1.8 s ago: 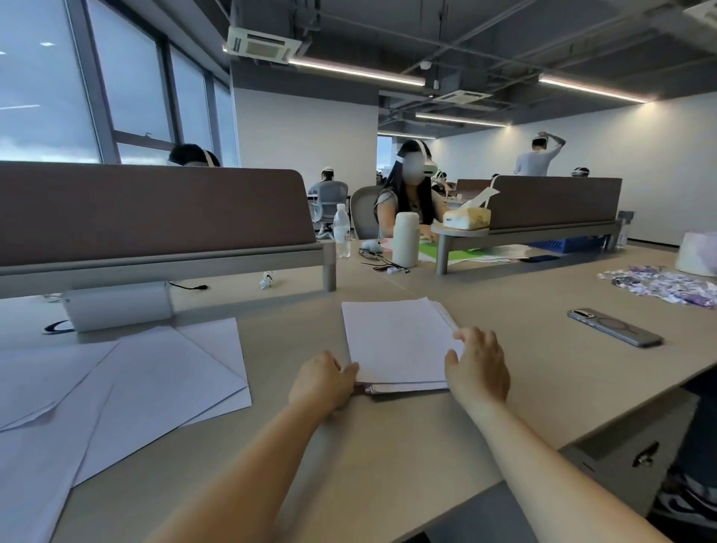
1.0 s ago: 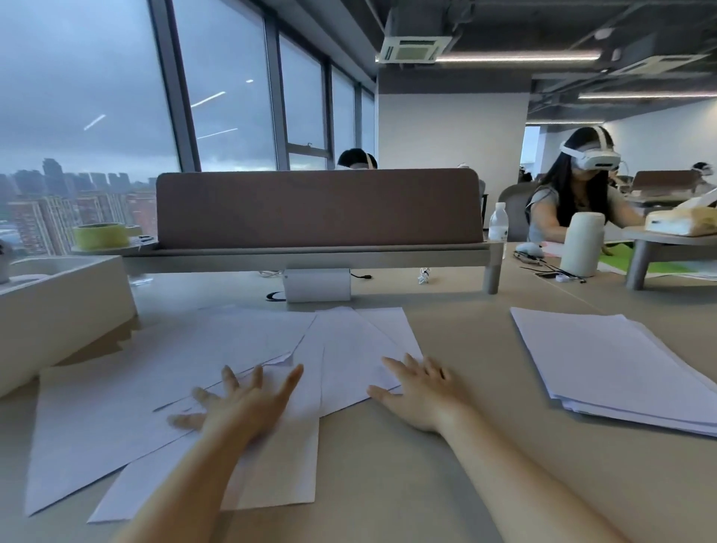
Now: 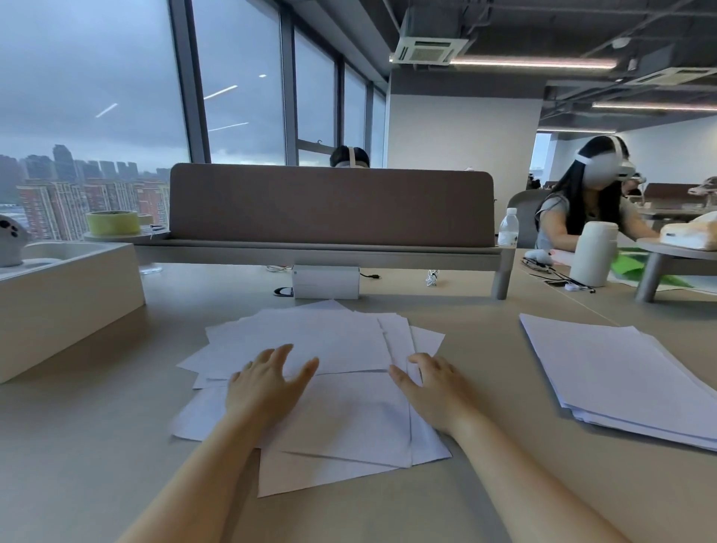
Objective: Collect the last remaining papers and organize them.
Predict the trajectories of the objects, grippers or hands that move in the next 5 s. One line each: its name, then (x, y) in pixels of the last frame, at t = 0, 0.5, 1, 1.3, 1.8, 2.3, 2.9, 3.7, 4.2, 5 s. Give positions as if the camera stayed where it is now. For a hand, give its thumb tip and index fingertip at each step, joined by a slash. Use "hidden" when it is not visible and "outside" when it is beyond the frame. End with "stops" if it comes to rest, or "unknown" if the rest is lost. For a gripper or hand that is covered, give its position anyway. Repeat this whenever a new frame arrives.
batch of loose white sheets: (319, 375) (337, 375) (355, 381) (357, 381) (358, 391) (361, 393) (359, 398) (350, 395) (351, 391) (353, 385)
left hand: (313, 357)/(289, 340) (302, 361)/(272, 348) (300, 354)/(269, 348) (312, 363)/(280, 350) (315, 358)/(281, 346) (319, 367)/(280, 351) (309, 379)/(275, 354) (279, 368)/(261, 356) (291, 364)/(257, 365) (305, 354)/(276, 359)
right hand: (393, 369)/(407, 361) (402, 364)/(425, 356) (400, 370)/(424, 353) (411, 357)/(431, 351) (409, 394)/(406, 373) (470, 315)/(452, 334) (437, 389)/(439, 391) (504, 309)/(457, 340) (467, 347)/(467, 351) (450, 364)/(439, 348)

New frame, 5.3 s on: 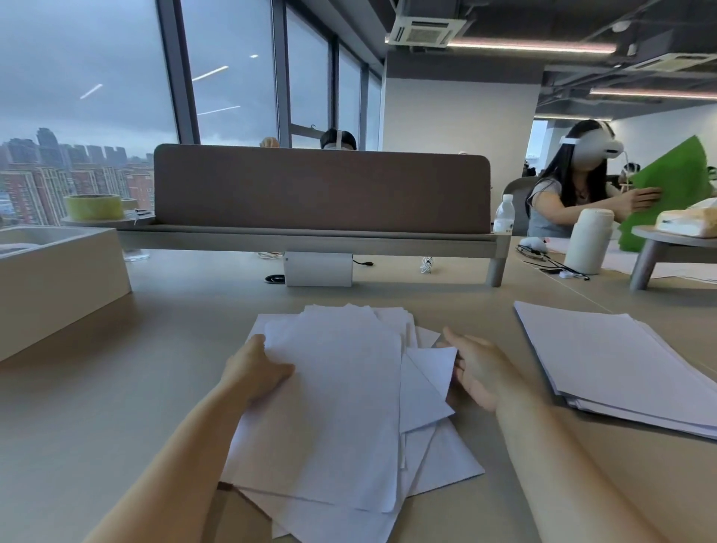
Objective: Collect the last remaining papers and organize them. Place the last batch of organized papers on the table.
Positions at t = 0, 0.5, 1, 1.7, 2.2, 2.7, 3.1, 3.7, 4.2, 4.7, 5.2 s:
batch of loose white sheets: (336, 403) (333, 403) (337, 402) (360, 359) (370, 180) (378, 271) (372, 276) (375, 261) (411, 274) (630, 332) (619, 358)
left hand: (293, 364)/(259, 338) (313, 369)/(271, 347) (315, 368)/(277, 345) (310, 347)/(286, 343) (318, 201)/(296, 179) (321, 243)/(319, 231) (321, 264)/(308, 248) (320, 287)/(318, 274) (353, 327)/(351, 321) (547, 369)/(551, 377) (506, 362)/(497, 365)
right hand: (442, 328)/(432, 342) (436, 309)/(435, 315) (427, 317)/(413, 328) (419, 343)/(412, 332) (433, 192)/(440, 161) (431, 242)/(435, 227) (426, 256)/(440, 246) (429, 296)/(433, 282) (476, 337)/(468, 327) outside (659, 385)/(658, 374)

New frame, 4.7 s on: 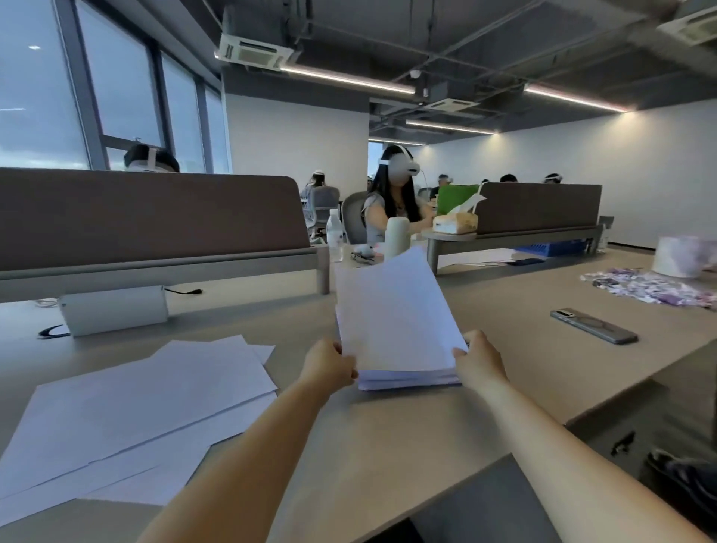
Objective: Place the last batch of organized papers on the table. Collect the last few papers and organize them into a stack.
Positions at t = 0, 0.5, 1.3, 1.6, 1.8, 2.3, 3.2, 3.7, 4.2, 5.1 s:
thick stack of white paper: (409, 380) (409, 380) (409, 380) (409, 380) (409, 380) (409, 380) (409, 380) (402, 363) (395, 347) (332, 357)
batch of loose white sheets: (398, 318) (393, 341) hidden hidden hidden hidden hidden hidden hidden hidden
small batch of white sheets: (146, 412) (146, 412) (114, 417) (117, 416) (109, 416) (133, 400) (205, 382) (376, 335) (395, 343) hidden
left hand: (344, 364)/(346, 370) (311, 367)/(301, 372) (106, 426)/(50, 420) (110, 425)/(44, 428) (113, 422)/(47, 436) (148, 415)/(119, 432) (156, 393)/(132, 391) (309, 320)/(307, 348) (336, 310)/(343, 342) (286, 350)/(274, 377)
right hand: (459, 349)/(459, 345) (418, 355)/(419, 347) (212, 331)/(220, 350) (256, 336)/(239, 348) (219, 352)/(214, 369) (210, 346)/(227, 351) (250, 372)/(258, 344) (407, 324)/(413, 313) (432, 309)/(432, 327) (372, 349)/(375, 354)

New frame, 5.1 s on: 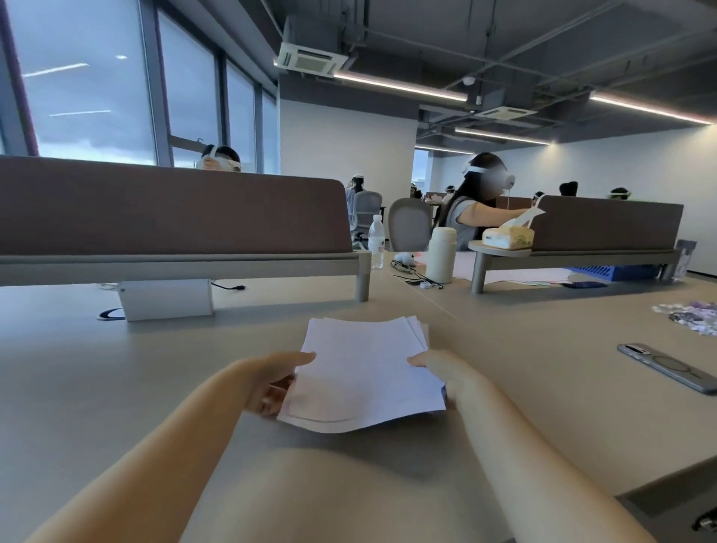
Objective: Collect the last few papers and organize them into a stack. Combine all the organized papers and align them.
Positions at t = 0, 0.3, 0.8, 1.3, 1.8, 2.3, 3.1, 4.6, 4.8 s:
thick stack of white paper: (363, 372) (284, 393) (242, 373) (242, 395) (203, 290) (173, 310) (173, 319) (154, 274) (150, 245)
left hand: (315, 358)/(301, 385) (225, 380)/(217, 408) (183, 376)/(196, 399) (183, 405)/(180, 399) (154, 306)/(137, 291) (103, 245)/(112, 255) (130, 212)/(88, 164) (94, 278)/(91, 278) (115, 282)/(115, 275)
right hand: (406, 365)/(408, 371) (331, 382)/(335, 373) (295, 345)/(289, 347) (304, 384)/(318, 385) (297, 302)/(296, 285) (269, 260)/(288, 256) (270, 219)/(300, 170) (287, 305)/(294, 301) (288, 287)/(294, 269)

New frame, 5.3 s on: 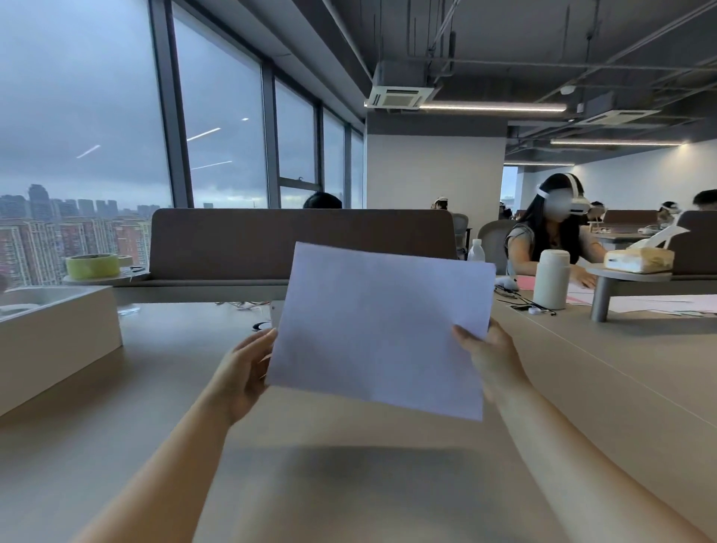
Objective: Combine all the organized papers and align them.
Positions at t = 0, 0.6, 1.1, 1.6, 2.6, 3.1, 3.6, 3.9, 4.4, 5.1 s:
thick stack of white paper: (381, 329) (373, 353) (368, 351) (365, 354) (364, 356) (365, 359) (363, 366) (361, 362) (366, 357) (365, 352)
left hand: (280, 334)/(291, 330) (296, 350)/(289, 341) (294, 338)/(283, 323) (295, 333)/(285, 309) (289, 325)/(289, 313) (286, 322)/(271, 296) (287, 315)/(272, 293) (279, 315)/(280, 314) (280, 312)/(284, 313) (284, 326)/(282, 321)
right hand: (452, 328)/(453, 315) (441, 339)/(445, 329) (441, 330)/(450, 312) (454, 320)/(477, 269) (386, 320)/(387, 282) (326, 323)/(322, 275) (308, 322)/(305, 278) (324, 315)/(322, 276) (433, 291)/(441, 288) (439, 326)/(441, 316)

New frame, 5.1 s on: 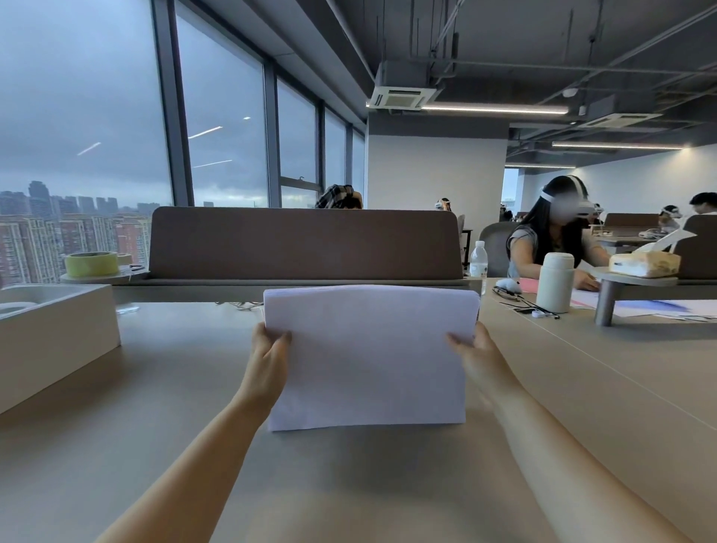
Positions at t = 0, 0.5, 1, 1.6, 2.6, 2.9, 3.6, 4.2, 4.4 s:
thick stack of white paper: (369, 356) (357, 337) (365, 287) (370, 308) (365, 317) (334, 278) (364, 326) (366, 349) (366, 347)
left hand: (287, 328)/(284, 323) (267, 312)/(265, 311) (295, 341)/(295, 330) (312, 336)/(316, 325) (309, 349)/(312, 342) (313, 331)/(309, 324) (277, 346)/(284, 333) (280, 384)/(279, 378) (280, 383)/(278, 380)
right hand: (445, 330)/(447, 320) (451, 345)/(454, 340) (407, 315)/(405, 306) (421, 304)/(416, 288) (408, 339)/(408, 324) (415, 334)/(416, 321) (426, 331)/(425, 317) (421, 374)/(421, 356) (421, 374)/(420, 357)

